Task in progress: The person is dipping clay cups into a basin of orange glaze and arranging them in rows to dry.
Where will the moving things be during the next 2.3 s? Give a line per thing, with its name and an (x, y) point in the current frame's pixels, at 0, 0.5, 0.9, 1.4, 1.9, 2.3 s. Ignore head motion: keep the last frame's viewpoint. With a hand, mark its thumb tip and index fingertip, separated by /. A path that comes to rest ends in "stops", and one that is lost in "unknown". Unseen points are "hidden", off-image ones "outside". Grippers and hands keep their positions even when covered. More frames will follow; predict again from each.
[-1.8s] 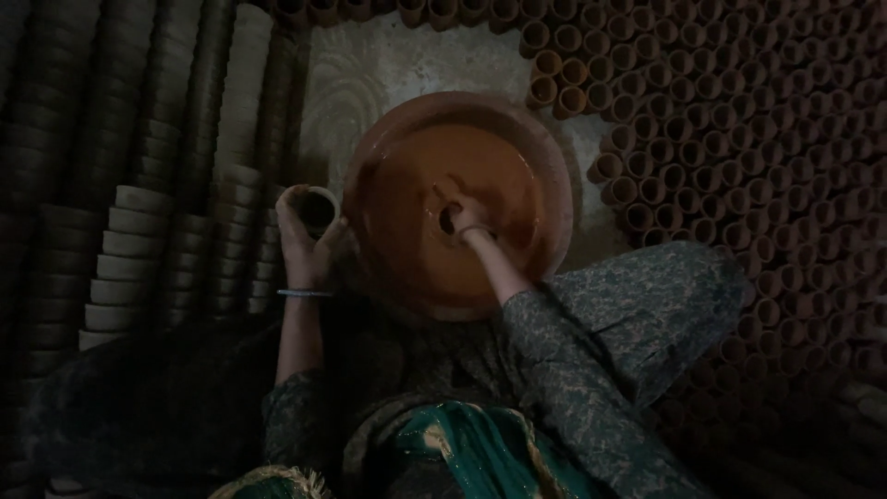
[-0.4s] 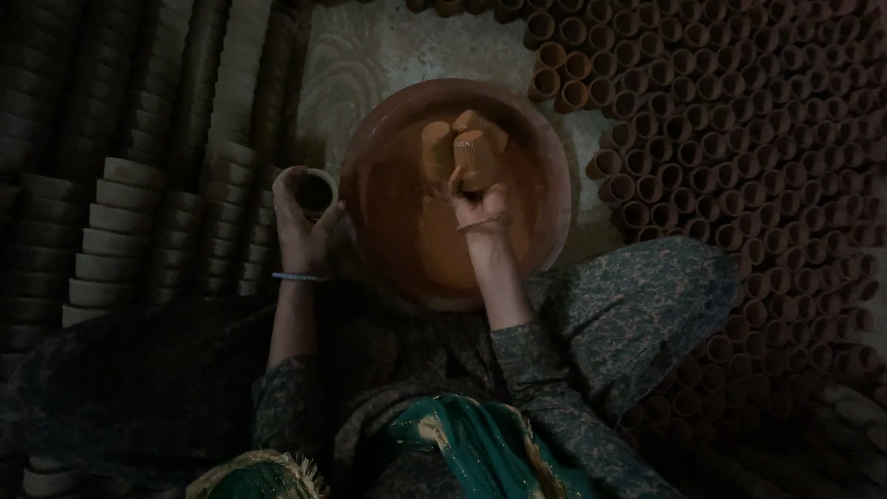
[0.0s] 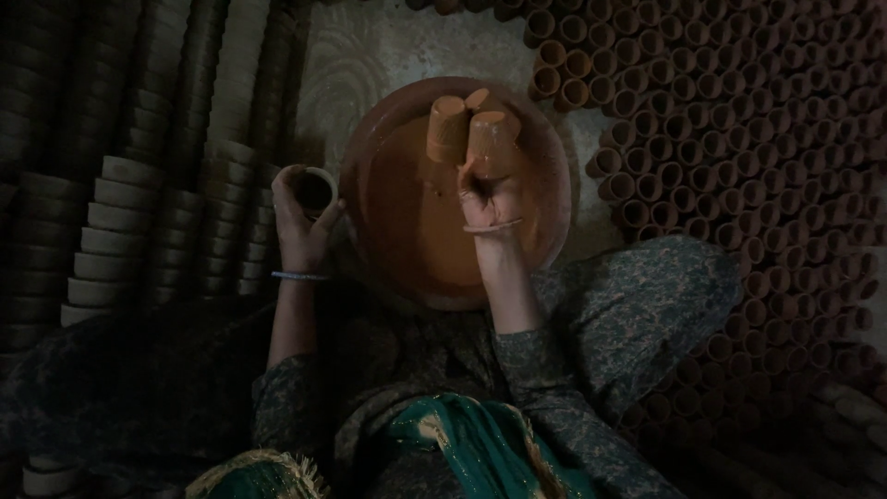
bunch of clay cups: (473, 132) (477, 133) (478, 126) (528, 59) (462, 124) (470, 171)
right hand: (504, 155)/(490, 141) (505, 151)/(492, 141) (508, 146)/(498, 130) (540, 104)/(531, 85) (486, 156)/(479, 145) (496, 170)/(487, 159)

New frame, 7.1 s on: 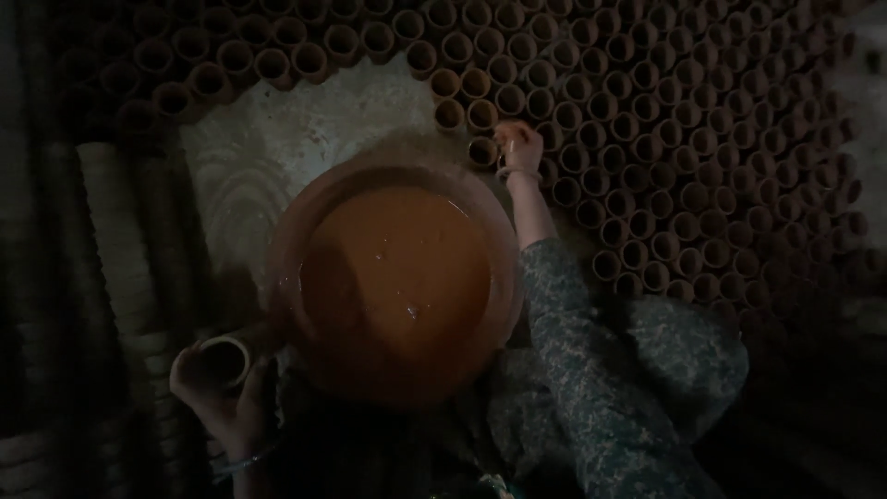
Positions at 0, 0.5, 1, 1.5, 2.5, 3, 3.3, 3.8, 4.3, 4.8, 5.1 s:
bunch of clay cups: (499, 152) (480, 165) stops
bunch of clay cups: hidden hidden (230, 360) (270, 351) (307, 346) (313, 362) (298, 379) (315, 383) (316, 380) (307, 352) (316, 356)
right hand: (506, 129)/(503, 128) (266, 386)/(240, 369) (239, 386)/(191, 401) (273, 338)/(270, 327) (331, 339)/(305, 331) (350, 339)/(313, 328) (319, 365)/(265, 358) (332, 374)/(297, 383) (328, 359)/(290, 333) (357, 338)/(339, 327) (344, 333)/(342, 327)

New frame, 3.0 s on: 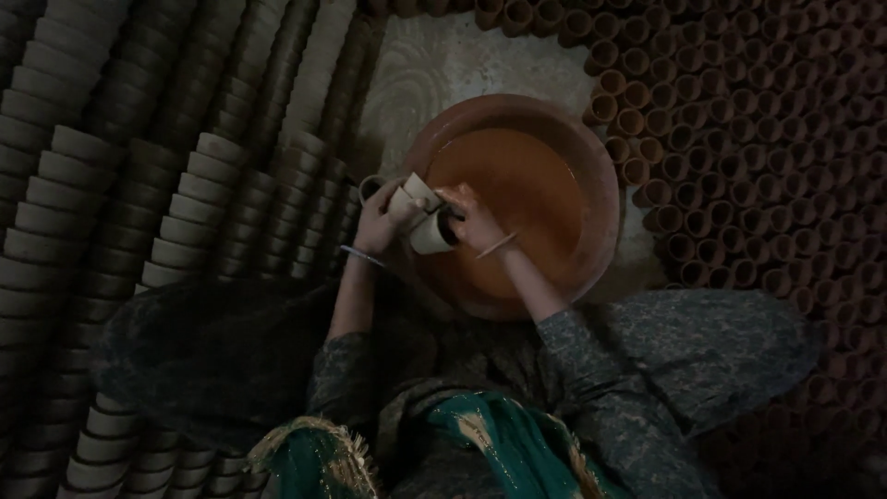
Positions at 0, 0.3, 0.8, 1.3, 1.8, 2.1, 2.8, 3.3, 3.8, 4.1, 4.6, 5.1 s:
bunch of clay cups: (423, 215) (419, 213) (422, 228) (446, 218) (423, 205) (426, 213) (504, 179) (509, 198) (492, 204) (501, 204) (490, 212) (499, 214)
left hand: (419, 204)/(413, 179) (408, 197)/(407, 184) (412, 219)/(403, 194) (399, 192)/(378, 162) (401, 184)/(387, 159) (385, 182)/(397, 170) (338, 175)/(351, 164) (345, 180)/(352, 171) stops
right hand: (453, 221)/(435, 191) (442, 214)/(421, 174) (450, 227)/(419, 214) (475, 206)/(449, 170) (454, 226)/(440, 210) (454, 212)/(443, 211) (503, 209)/(489, 179) (491, 224)/(502, 197) (484, 219)/(473, 193) (487, 227)/(470, 202) (484, 230)/(474, 201) (474, 207)/(490, 192)

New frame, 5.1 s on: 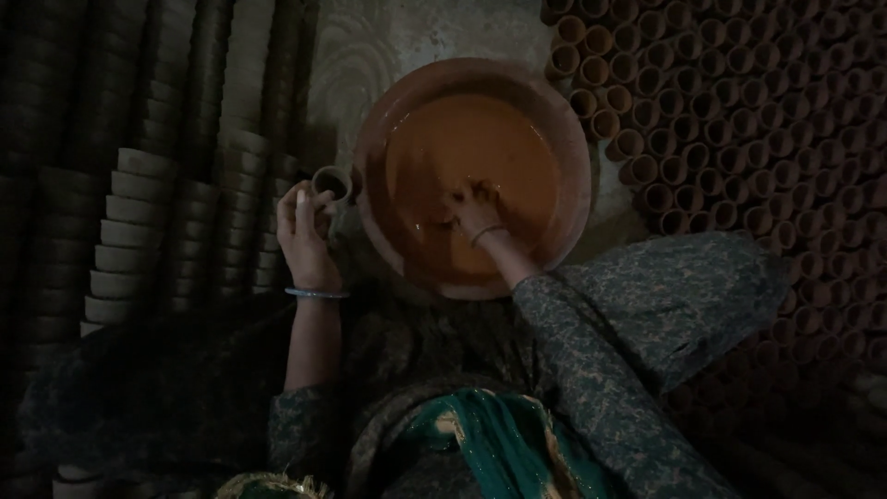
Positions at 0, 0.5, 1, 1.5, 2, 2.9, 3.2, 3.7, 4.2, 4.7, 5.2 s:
bunch of clay cups: (468, 201) (463, 208) (454, 188) (467, 161) (478, 154) (487, 144) (490, 143) (482, 148) (469, 170) (465, 175) (478, 162)
stack of unglazed clay cups: (330, 186) (330, 186) (330, 186) (330, 186) (330, 186) (330, 186) (330, 186) (330, 186) (306, 195) (311, 197) (305, 203)
left hand: (301, 190)/(305, 179) (308, 190)/(316, 180) (317, 189)/(322, 177) (322, 191)/(327, 182) (323, 191)/(327, 182) (295, 199)/(295, 195) (295, 208)/(291, 204) (290, 210)/(296, 214) (281, 188)/(312, 177) (284, 186)/(312, 173) (277, 198)/(294, 187)
right hand: (442, 197)/(457, 179) (451, 201)/(455, 196) (478, 186)/(476, 175) (489, 163)/(482, 158) (498, 167)/(497, 161) (518, 167)/(497, 156) (518, 156)/(503, 145) (515, 157)/(499, 142) (488, 187)/(477, 176) (490, 188)/(477, 173) (506, 167)/(493, 153)

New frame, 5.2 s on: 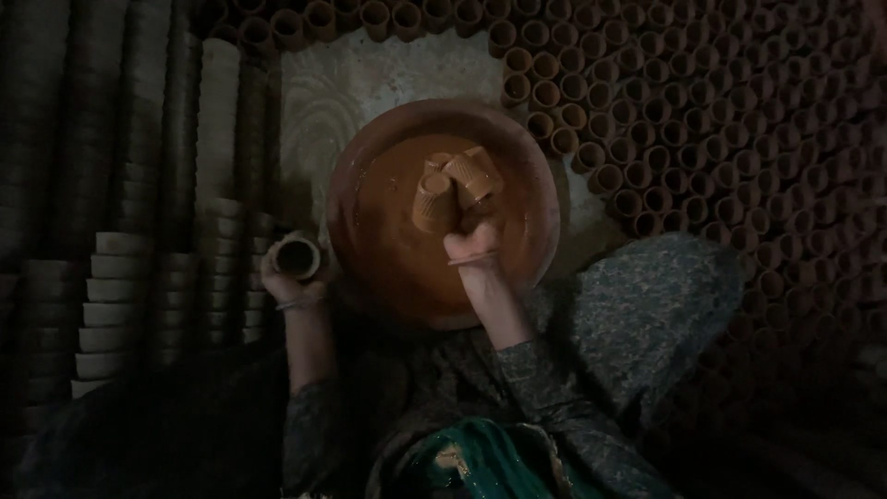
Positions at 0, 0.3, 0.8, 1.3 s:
bunch of clay cups: (456, 187) (452, 185) (481, 171) (462, 201)
stack of unglazed clay cups: (295, 258) (303, 253) (353, 263) (350, 260)
left hand: (268, 256)/(283, 241) (271, 261)/(269, 235) (329, 288)/(352, 245) (330, 284)/(352, 241)
right hand: (484, 188)/(469, 175) (475, 195)/(471, 184) (502, 192)/(491, 189) (484, 208)/(474, 199)

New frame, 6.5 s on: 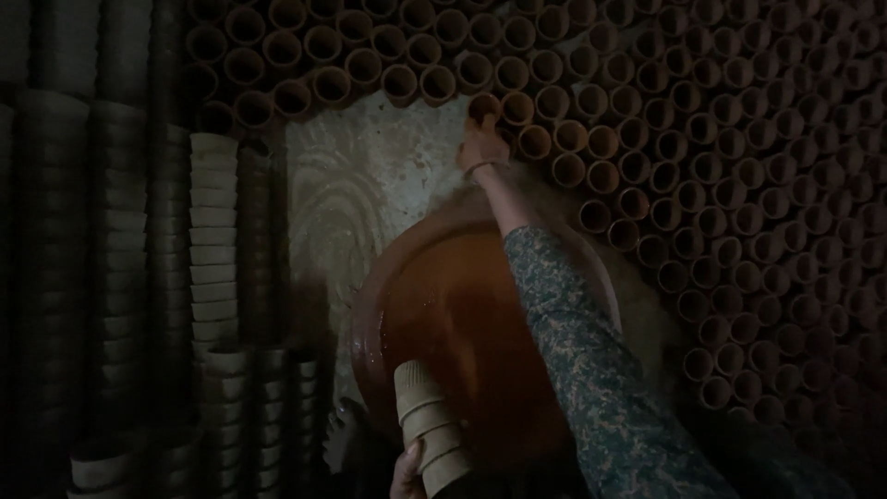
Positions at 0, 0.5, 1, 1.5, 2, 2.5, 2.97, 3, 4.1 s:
bunch of clay cups: (502, 122) (485, 151) stops
stack of unglazed clay cups: hidden hidden hidden (368, 421) (427, 447) (469, 484) (434, 441) (433, 442) (390, 471)
right hand: (464, 143)/(469, 129) (453, 137)/(462, 127) (412, 198)/(408, 180) (419, 402)/(415, 376) (470, 404)/(456, 368) (461, 466)/(456, 453) (452, 421)/(438, 394) (449, 426)/(435, 399) (455, 362)/(445, 367)

